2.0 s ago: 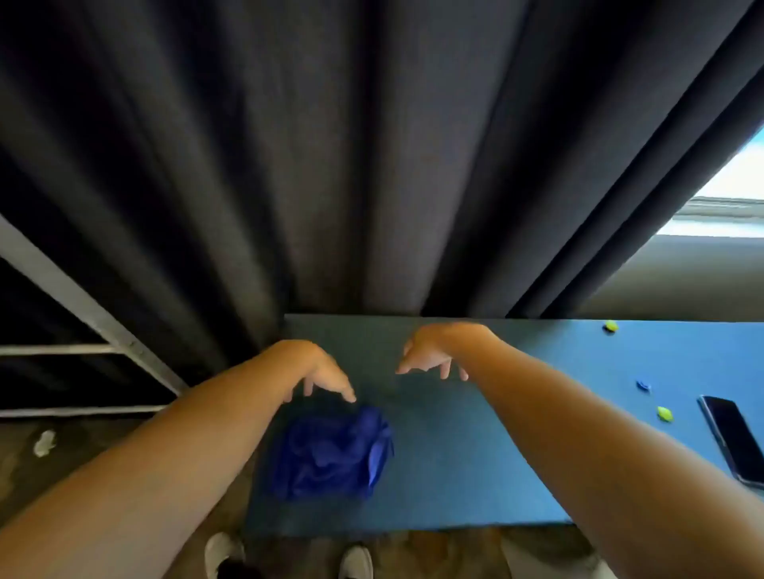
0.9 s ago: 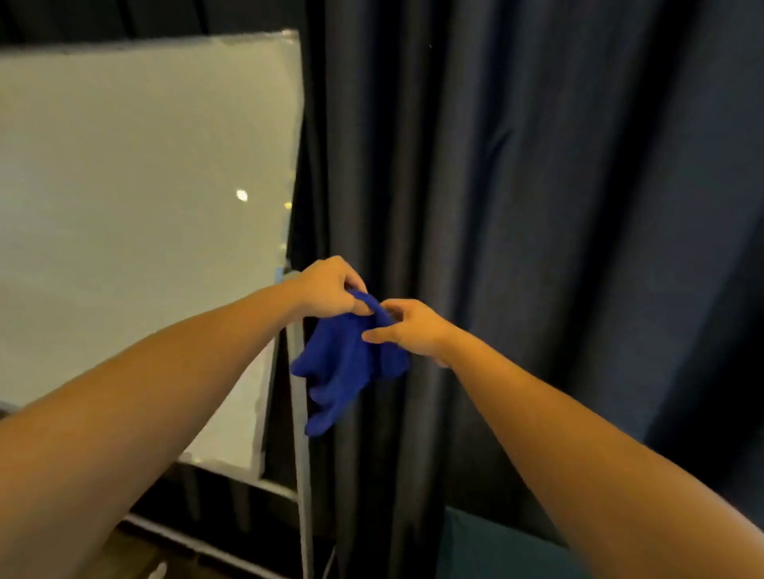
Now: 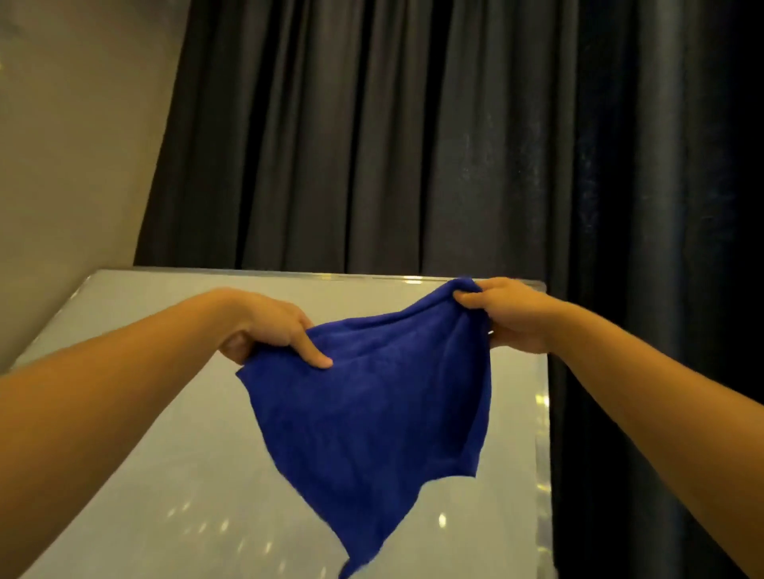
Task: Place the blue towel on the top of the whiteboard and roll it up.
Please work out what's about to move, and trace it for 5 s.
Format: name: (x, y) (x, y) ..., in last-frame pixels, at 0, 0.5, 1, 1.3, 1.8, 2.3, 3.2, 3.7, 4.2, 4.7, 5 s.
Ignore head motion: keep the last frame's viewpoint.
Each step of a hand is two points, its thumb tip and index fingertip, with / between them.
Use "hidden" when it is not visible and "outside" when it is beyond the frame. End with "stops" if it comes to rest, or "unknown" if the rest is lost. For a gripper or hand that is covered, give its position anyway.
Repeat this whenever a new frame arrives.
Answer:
blue towel: (372, 412) (329, 304) (299, 282) (301, 294) (299, 296) (297, 289) (319, 283) (320, 279) (326, 277) (382, 279) (456, 282)
left hand: (328, 374)/(323, 376) (298, 252)/(299, 256) (320, 259)/(318, 249) (316, 266)/(310, 276) (317, 266)/(314, 278) (309, 262)/(308, 274) (330, 266)/(327, 278) (329, 249)/(320, 265) (332, 264)/(327, 276) (387, 273)/(383, 287) (457, 278)/(451, 291)
right hand: (453, 296)/(442, 301) (395, 255)/(381, 247) (325, 251)/(326, 245) (308, 279)/(322, 272) (299, 288)/(320, 276) (305, 278)/(323, 270) (318, 269)/(334, 285) (330, 258)/(345, 269) (341, 273)/(349, 273) (395, 275)/(406, 285) (472, 279)/(475, 283)

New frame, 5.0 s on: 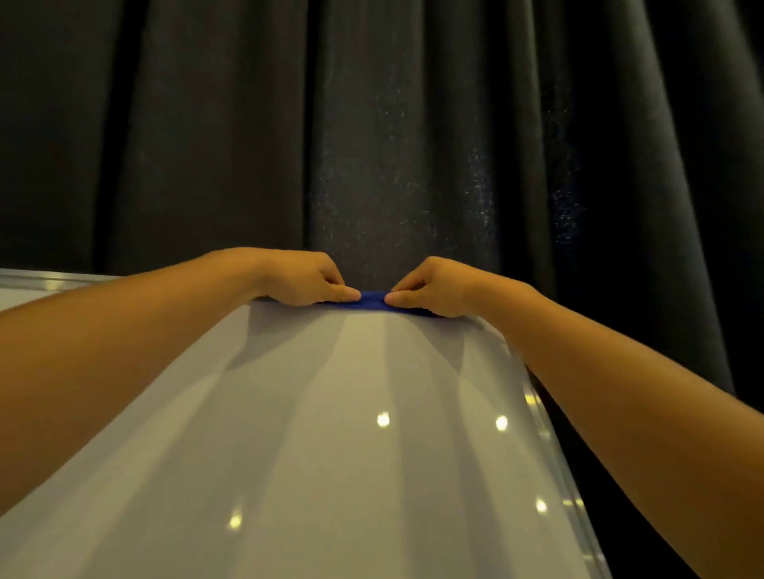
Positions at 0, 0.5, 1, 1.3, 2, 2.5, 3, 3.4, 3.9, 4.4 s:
blue towel: (372, 300) (353, 294) (42, 279) outside outside outside outside outside outside outside
left hand: (362, 292)/(345, 317) (342, 285)/(333, 303) (14, 268)/(17, 294) outside outside outside outside outside outside outside
right hand: (383, 295)/(383, 302) (364, 288)/(363, 294) (44, 269)/(77, 288) outside outside outside outside outside outside outside

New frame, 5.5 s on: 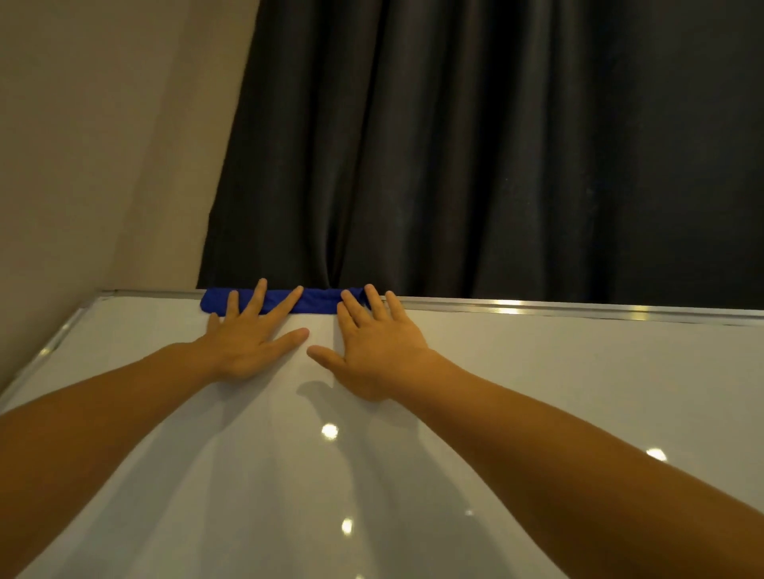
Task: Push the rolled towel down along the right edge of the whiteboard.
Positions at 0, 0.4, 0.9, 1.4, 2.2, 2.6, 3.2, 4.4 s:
blue towel: (298, 301) (215, 295) (252, 292) (387, 299) (713, 311) outside outside outside
left hand: (306, 332)/(295, 284) (218, 324)/(214, 280) (239, 316)/(247, 272) (384, 339)/(391, 284) (747, 387)/(682, 286) outside outside outside
right hand: (310, 348)/(338, 297) (235, 325)/(255, 284) (313, 294)/(306, 290) (472, 326)/(465, 300) outside outside outside outside

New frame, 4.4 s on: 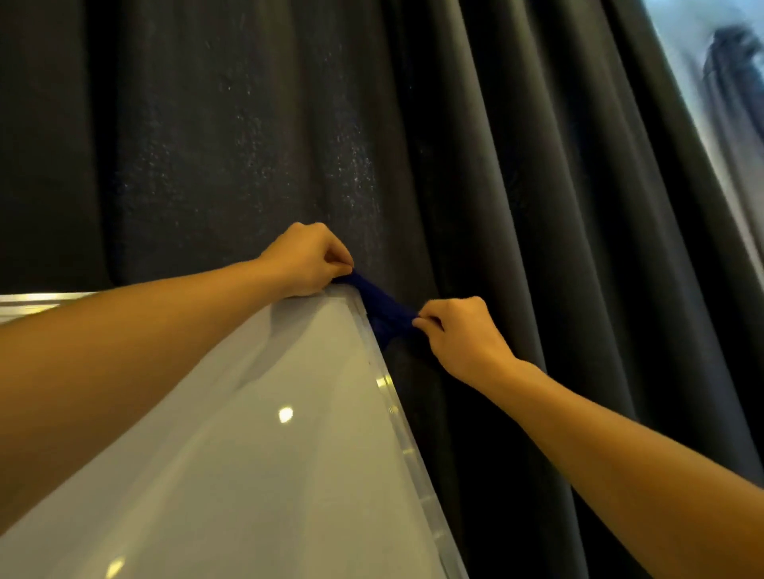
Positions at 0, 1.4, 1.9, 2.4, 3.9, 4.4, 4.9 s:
blue towel: (380, 308) outside outside outside outside hidden hidden
left hand: (347, 267)/(354, 267) outside outside outside outside outside unknown
right hand: (416, 317)/(419, 326) outside outside outside unknown

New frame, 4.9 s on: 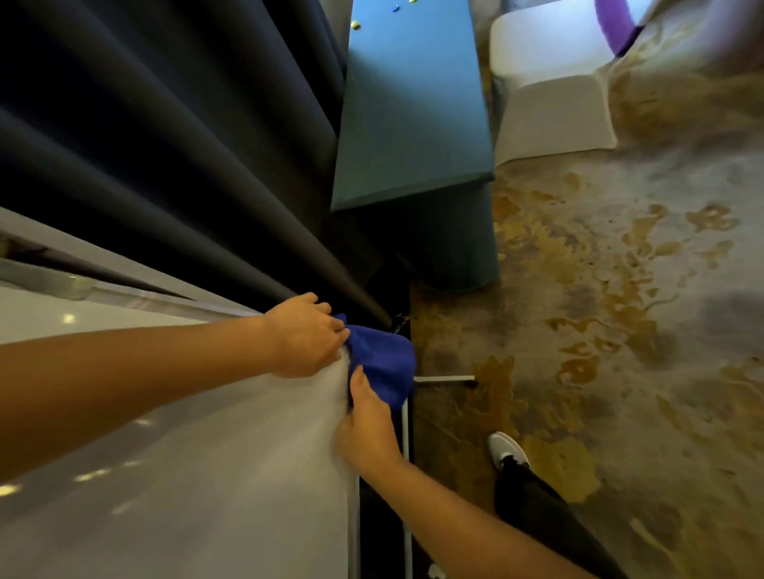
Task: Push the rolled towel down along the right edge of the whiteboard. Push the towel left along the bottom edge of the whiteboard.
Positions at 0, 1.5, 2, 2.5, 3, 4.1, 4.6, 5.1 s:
blue towel: (377, 361) outside outside outside outside hidden hidden hidden
left hand: (344, 351)/(347, 330) outside outside outside outside unknown
right hand: (346, 409)/(351, 365) outside outside outside outside unknown

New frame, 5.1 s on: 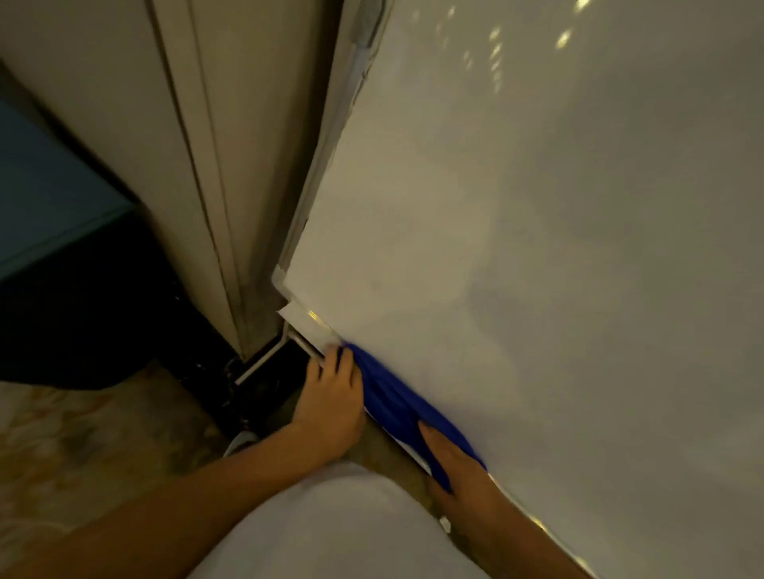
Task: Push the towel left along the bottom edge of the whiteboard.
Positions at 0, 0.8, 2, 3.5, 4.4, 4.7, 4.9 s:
blue towel: (403, 409) (310, 321) (188, 247) (247, 249) (238, 263) (258, 204) (292, 118)
left hand: (363, 410)/(355, 362) (290, 308)/(301, 304) (137, 268)/(133, 276) (244, 267)/(240, 251) (313, 302)/(239, 280) (356, 247)/(274, 215) (420, 172)/(321, 128)
right hand: (423, 472)/(426, 418) (331, 379)/(317, 333) (216, 275)/(191, 236) (271, 288)/(231, 233) (264, 308)/(244, 235) (302, 241)/(269, 148) (354, 164)/(317, 46)

